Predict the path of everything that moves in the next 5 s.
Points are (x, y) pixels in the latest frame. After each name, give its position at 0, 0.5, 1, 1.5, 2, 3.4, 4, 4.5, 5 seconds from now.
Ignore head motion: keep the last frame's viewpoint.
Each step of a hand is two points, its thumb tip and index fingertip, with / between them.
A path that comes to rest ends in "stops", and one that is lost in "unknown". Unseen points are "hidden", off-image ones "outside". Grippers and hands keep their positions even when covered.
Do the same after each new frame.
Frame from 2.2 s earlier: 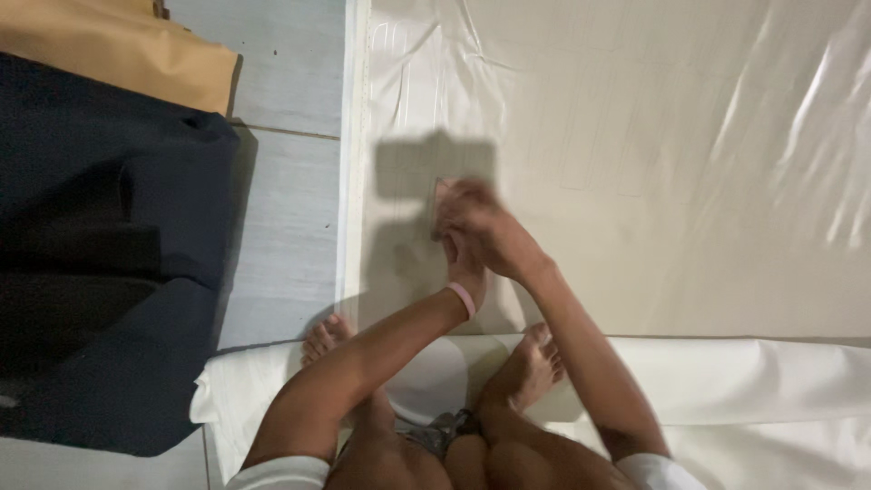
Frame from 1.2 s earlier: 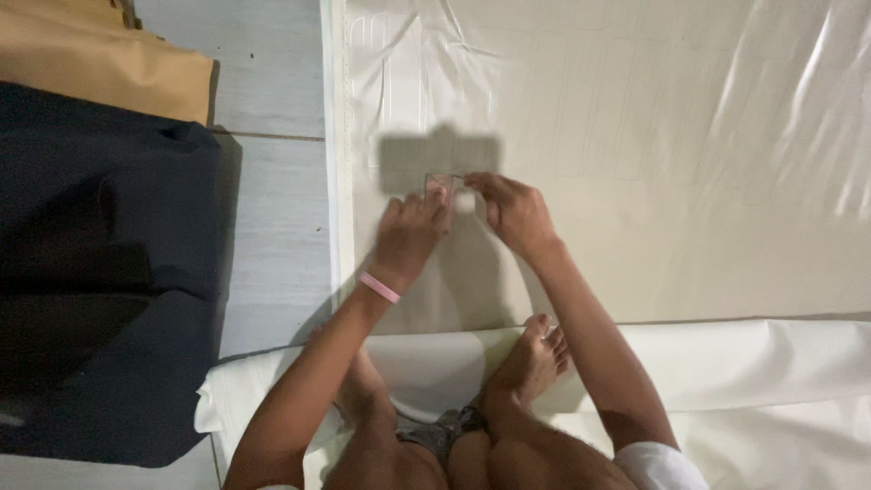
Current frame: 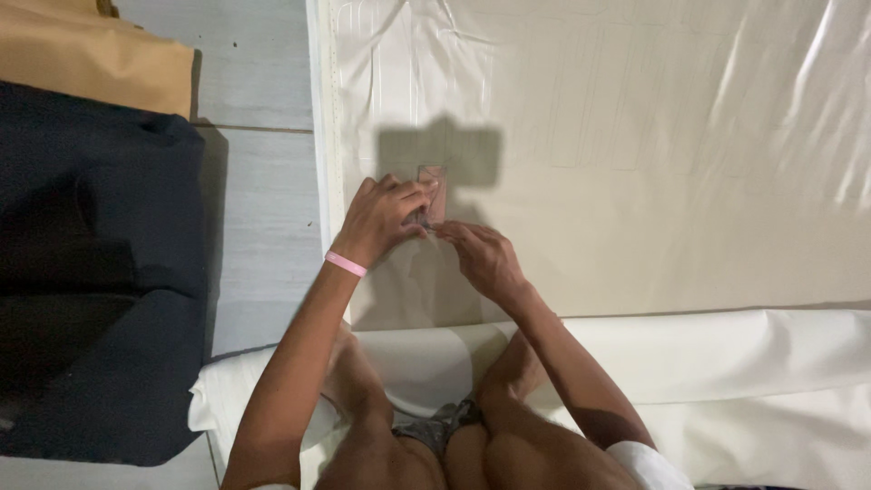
small pinkish-brown template: (433, 196) (459, 204) (457, 210) (431, 204) (453, 208) (462, 197) (465, 201) (462, 200) (467, 206)
thin marking pen: (434, 227) (454, 215) (473, 202) (492, 190) hidden (493, 176) (461, 246) (476, 231) (509, 234)
left hand: (423, 238)/(421, 211) (442, 230)/(449, 202) (422, 225)/(446, 209) (445, 236)/(443, 208) (465, 254)/(480, 229) (461, 229)/(468, 207) (456, 221)/(461, 218) (455, 219)/(458, 213) (460, 225)/(466, 225)
right hand: (459, 238)/(448, 230) (465, 243)/(474, 206) (463, 246)/(472, 210) (477, 210)/(480, 190) (461, 236)/(452, 229) (511, 183)/(499, 174) (486, 261)/(470, 254) (498, 244)/(490, 232) (514, 232)/(510, 227)

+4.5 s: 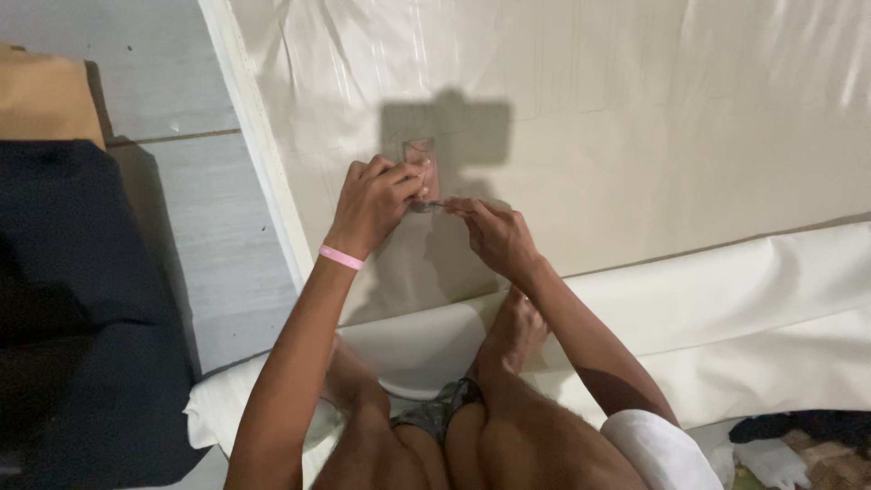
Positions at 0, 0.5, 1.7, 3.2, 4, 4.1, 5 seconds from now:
small pinkish-brown template: (422, 171) (429, 178) (442, 193) (427, 180) (425, 189) (428, 187) (440, 188)
thin marking pen: (441, 204) (477, 202) hidden hidden (449, 228) (443, 238) (448, 224)
left hand: (417, 193)/(419, 187) (424, 199)/(431, 198) (392, 231)/(397, 223) (436, 217)/(451, 186) (423, 218)/(425, 190) (426, 217)/(428, 192) (430, 205)/(439, 196)
right hand: (466, 214)/(455, 204) (482, 199)/(477, 195) (448, 230)/(451, 188) (425, 188)/(417, 173) (468, 231)/(447, 227) (469, 251)/(449, 249) (471, 232)/(458, 223)

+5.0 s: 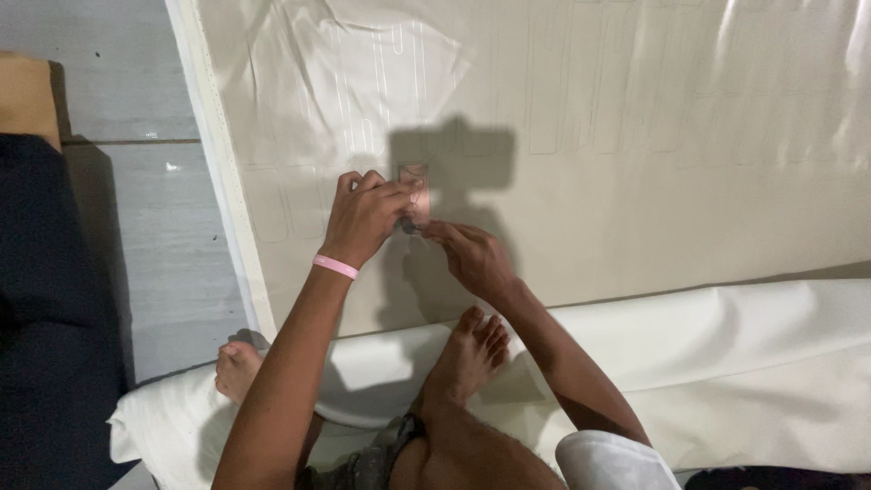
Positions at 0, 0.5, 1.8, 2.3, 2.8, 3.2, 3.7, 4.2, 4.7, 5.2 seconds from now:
small pinkish-brown template: (414, 196) (442, 199) (428, 199) stops
thin marking pen: (421, 231) hidden hidden hidden hidden (447, 165) (466, 184) (444, 238) (434, 234) (447, 237)
left hand: (403, 212)/(413, 204) (422, 209)/(437, 182) (438, 235)/(445, 208) (434, 228)/(444, 208) (448, 235)/(446, 202) (435, 214)/(431, 184) (426, 217)/(434, 183) (428, 221)/(433, 189) (430, 221)/(431, 192) (429, 226)/(428, 202)
right hand: (443, 240)/(430, 230) (451, 234)/(461, 193) (434, 234)/(422, 230) (435, 210)/(429, 206) (450, 183)/(431, 175) (473, 176)/(456, 165) (484, 202)/(471, 192) (464, 255)/(446, 244) (454, 245)/(440, 241) (465, 248)/(450, 237)

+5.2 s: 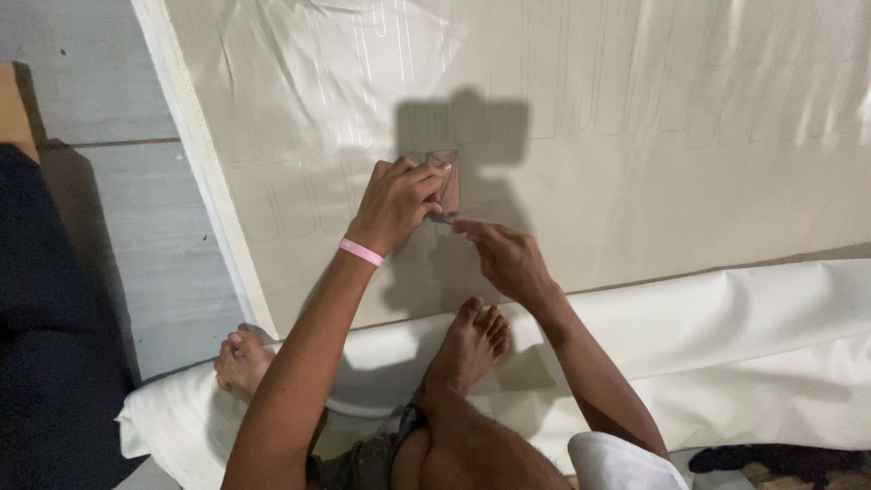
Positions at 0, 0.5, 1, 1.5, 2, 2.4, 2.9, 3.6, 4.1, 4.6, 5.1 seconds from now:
thin marking pen: (459, 227) (471, 215) (468, 218) (474, 210) (474, 209) (474, 210) (472, 209) hidden hidden hidden (443, 232)
left hand: (440, 215)/(440, 190) (443, 215)/(445, 173) (443, 215)/(426, 201) (440, 218)/(422, 209) (438, 217)/(421, 208) (439, 215)/(423, 210) (440, 217)/(423, 208) (437, 213)/(436, 186) stops
right hand: (478, 238)/(462, 227) (503, 224)/(487, 217) (496, 225)/(482, 218) (503, 216)/(488, 211) (502, 214)/(488, 210) (501, 214)/(487, 209) (500, 214)/(485, 209) (499, 208)/(496, 199) (450, 224)/(457, 184) (452, 223)/(457, 185) (459, 250)/(447, 234)

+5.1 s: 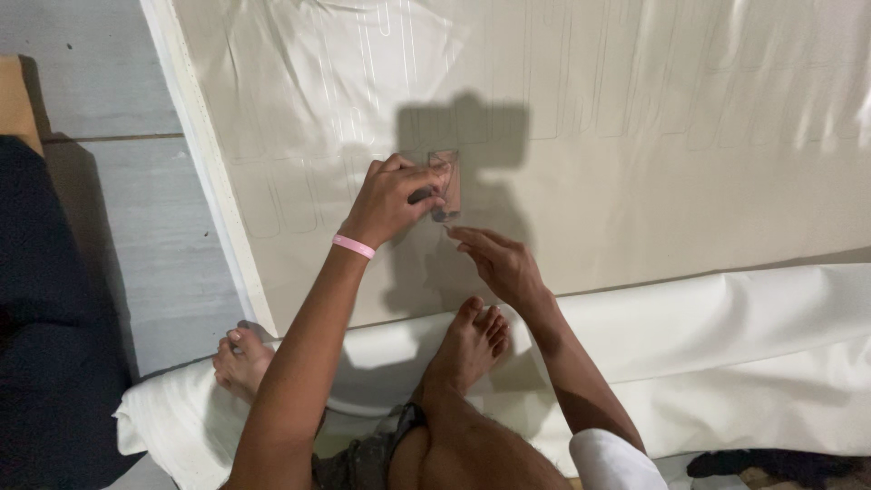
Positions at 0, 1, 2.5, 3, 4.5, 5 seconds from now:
small pinkish-brown template: (445, 185) (447, 184) (469, 184) (462, 184) (460, 182) (456, 177)
thin marking pen: (449, 230) (464, 216) hidden hidden (453, 152) (481, 153)
left hand: (443, 209)/(440, 186) (444, 208)/(441, 187) (438, 204)/(454, 190) (448, 212)/(449, 186) (458, 211)/(475, 179) (464, 204)/(464, 182)
right hand: (465, 248)/(453, 232) (485, 223)/(475, 212) (469, 222)/(484, 181) (467, 222)/(480, 182) (467, 164)/(461, 151) (507, 171)/(493, 164)

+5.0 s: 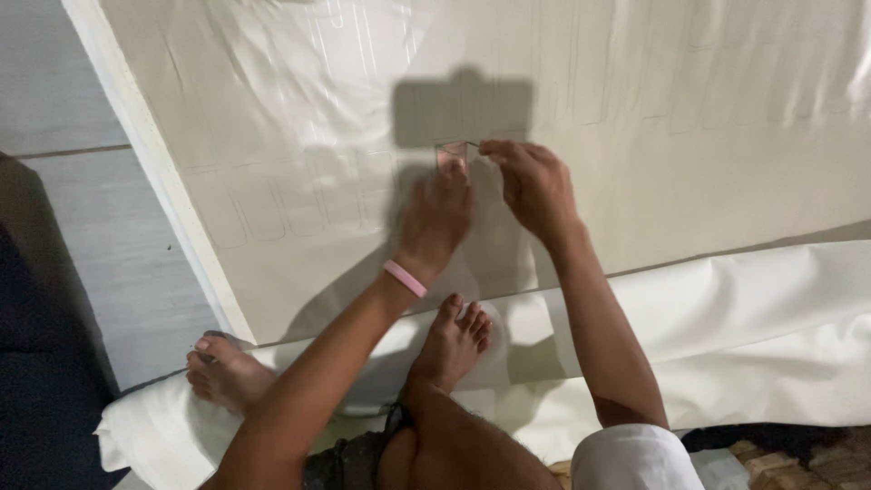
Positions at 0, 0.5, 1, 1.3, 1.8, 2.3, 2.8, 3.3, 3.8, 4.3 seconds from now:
small pinkish-brown template: (452, 169) (466, 176) (470, 178) (474, 177) (494, 180) (490, 178) (488, 174) (486, 174) (480, 176) (487, 171)
thin marking pen: (476, 144) (464, 221) (485, 212) (480, 213) hidden hidden hidden hidden hidden (516, 141)
left hand: (460, 197)/(460, 174) (461, 205)/(466, 174) (463, 219)/(458, 194) (463, 217)/(455, 196) (479, 210)/(480, 189) (457, 201)/(476, 182) (476, 201)/(475, 180) (492, 209)/(505, 181) (488, 207)/(501, 191) (495, 203)/(500, 178)
right hand: (503, 162)/(488, 155) (489, 233)/(477, 230) (506, 224)/(494, 217) (506, 221)/(495, 210) (495, 215)/(508, 171) (491, 211)/(503, 168) (494, 209)/(505, 169) (508, 220)/(490, 207) (493, 191)/(490, 177) (539, 147)/(530, 144)

